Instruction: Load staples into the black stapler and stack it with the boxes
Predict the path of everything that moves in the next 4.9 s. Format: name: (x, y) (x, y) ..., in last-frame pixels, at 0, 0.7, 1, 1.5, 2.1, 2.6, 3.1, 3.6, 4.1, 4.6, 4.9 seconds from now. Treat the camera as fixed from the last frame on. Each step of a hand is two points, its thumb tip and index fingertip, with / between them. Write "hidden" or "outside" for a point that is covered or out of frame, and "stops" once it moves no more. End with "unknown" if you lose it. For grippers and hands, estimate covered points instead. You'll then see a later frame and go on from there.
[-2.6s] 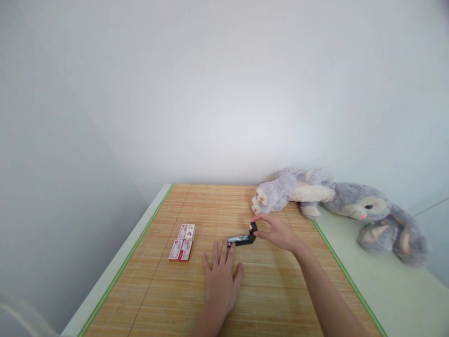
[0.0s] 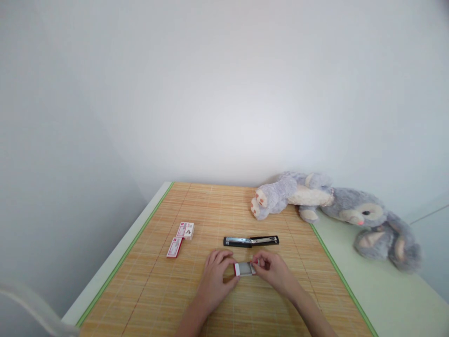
black stapler: (251, 242) (251, 242) (251, 242) (251, 242) (257, 254) (256, 257) (256, 257) (259, 258) (242, 255) (251, 250) (261, 250)
white and red sliding staple box: (244, 269) (247, 269) (255, 268) (256, 270) (251, 270) (251, 270) (251, 270) (251, 270) (251, 270) (251, 270) (254, 266)
left hand: (236, 278)/(239, 266) (239, 278)/(240, 266) (239, 278)/(240, 267) (247, 276)/(246, 261) (237, 262)/(237, 252) (238, 265)/(238, 254) (238, 265)/(238, 253) (238, 264)/(238, 254) (238, 266)/(237, 254) (230, 278)/(245, 268) (242, 291)/(266, 275)
right hand: (255, 265)/(254, 268) (256, 263)/(255, 266) (269, 267)/(264, 260) (258, 277)/(253, 265) (248, 255)/(245, 253) (245, 258)/(242, 256) (247, 264)/(242, 260) (281, 262)/(276, 254) (249, 259)/(251, 257) (253, 255)/(253, 249) (258, 250)/(259, 246)

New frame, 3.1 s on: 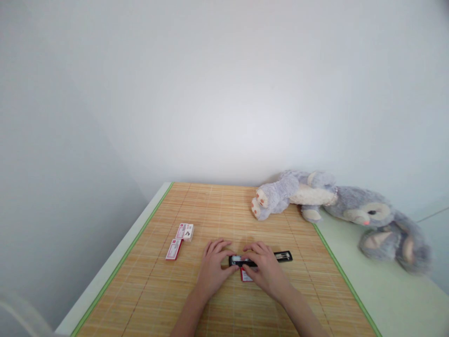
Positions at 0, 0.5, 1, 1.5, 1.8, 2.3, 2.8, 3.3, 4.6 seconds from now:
black stapler: (257, 259) (260, 260) (242, 257) (252, 252) (261, 252) (254, 265) (252, 263) (267, 253) (265, 255)
white and red sliding staple box: (247, 276) (247, 276) (247, 276) (247, 276) (254, 271) (235, 272) (245, 275) (262, 265) (263, 274)
left hand: (238, 267)/(237, 256) (238, 267)/(237, 256) (238, 268)/(237, 257) (229, 281)/(245, 271) (241, 295)/(267, 279) (235, 285)/(237, 253) (247, 290)/(248, 253) (263, 277)/(263, 244) unknown
right hand: (247, 267)/(241, 262) (283, 265)/(278, 257) (249, 262)/(251, 260) (253, 257)/(254, 251) (259, 252)/(260, 248) (256, 269)/(253, 260) (254, 269)/(250, 259) (268, 264)/(264, 252) (277, 264)/(271, 255)

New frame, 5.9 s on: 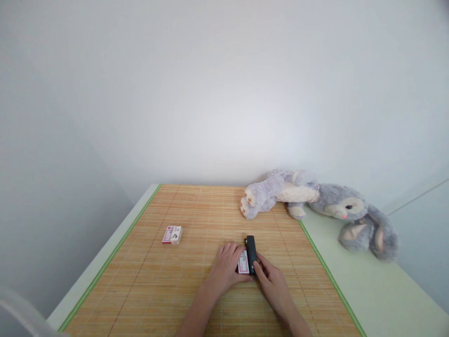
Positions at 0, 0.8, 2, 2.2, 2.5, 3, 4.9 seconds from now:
black stapler: (251, 254) (251, 254) (251, 254) (251, 254) (251, 254) (251, 254) (293, 255)
red-bordered staple box: (243, 262) (277, 264) stops
red-bordered staple box: (168, 234) (158, 243) (244, 260) (244, 260) (244, 260) (244, 260) (285, 257)
small white box with picture: (176, 235) (176, 235) (177, 235) (180, 234) (211, 238) (237, 235) (278, 243)
left hand: (254, 284)/(250, 251) (168, 248)/(164, 230) (183, 227)/(178, 221) (186, 232)/(182, 227) (216, 238)/(214, 231) (242, 236)/(241, 231) unknown
right hand: (256, 264)/(252, 253) (261, 261)/(255, 253) (258, 266)/(258, 252) (258, 265)/(257, 252) (257, 265)/(256, 253) (250, 277)/(257, 250) (293, 276)/(285, 254)

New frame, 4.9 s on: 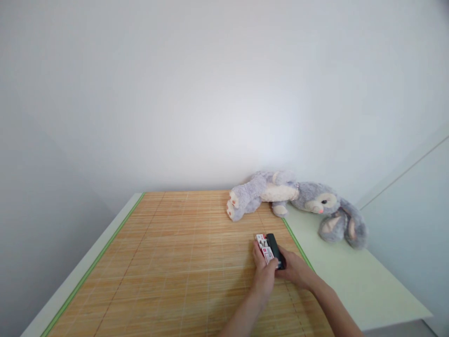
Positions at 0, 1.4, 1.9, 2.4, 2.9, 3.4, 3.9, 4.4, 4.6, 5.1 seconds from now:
right hand: (276, 272)/(269, 251) (221, 271)/(222, 249) (220, 267)/(222, 246) (222, 267)/(224, 247) unknown

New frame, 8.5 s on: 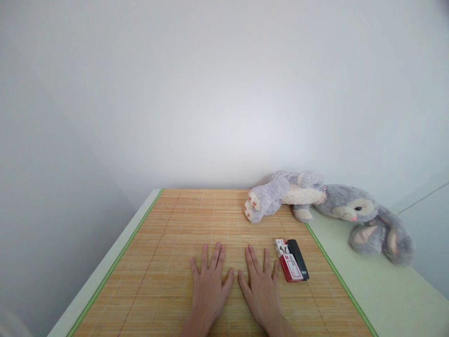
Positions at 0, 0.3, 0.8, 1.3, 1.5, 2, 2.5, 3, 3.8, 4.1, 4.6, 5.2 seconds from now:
black stapler: (298, 259) (298, 259) (298, 259) (295, 258) (272, 258) (242, 267) (261, 265) (261, 265) (261, 266) (252, 267) (235, 266) (248, 265)
white and red sliding staple box: (287, 276) (287, 276) (287, 276) (287, 276) (287, 276) (287, 276) (287, 276) (287, 276) (227, 274) (228, 292) (227, 292) (224, 291)
red-bordered staple box: (286, 272) (286, 272) (286, 272) hidden hidden hidden (215, 267) (205, 248) stops
red-bordered staple box: (292, 267) (292, 267) (292, 267) (289, 265) (264, 262) (229, 268) (209, 259) (201, 281) (196, 262) stops
small white box with picture: (282, 247) (282, 247) (282, 247) (283, 249) (262, 248) (228, 256) (233, 249) stops
left hand: (228, 270)/(227, 248) (228, 270)/(226, 247) (241, 273)/(236, 250) (293, 268)/(277, 244) (268, 264)/(255, 245) (232, 266)/(228, 249) (213, 259)/(209, 247) (203, 277)/(201, 269) (234, 277)/(230, 256) (227, 305)/(235, 281) (224, 301)/(225, 273) (219, 305)/(221, 285)
right hand: (243, 273)/(247, 250) (243, 273)/(247, 250) (251, 265)/(250, 247) (301, 256)/(297, 246) (275, 258)/(273, 246) (243, 268)/(246, 251) (260, 267)/(264, 255) (259, 266)/(264, 254) (259, 268)/(263, 255) (257, 276)/(249, 262) (244, 267)/(239, 253) (271, 281)/(265, 277)

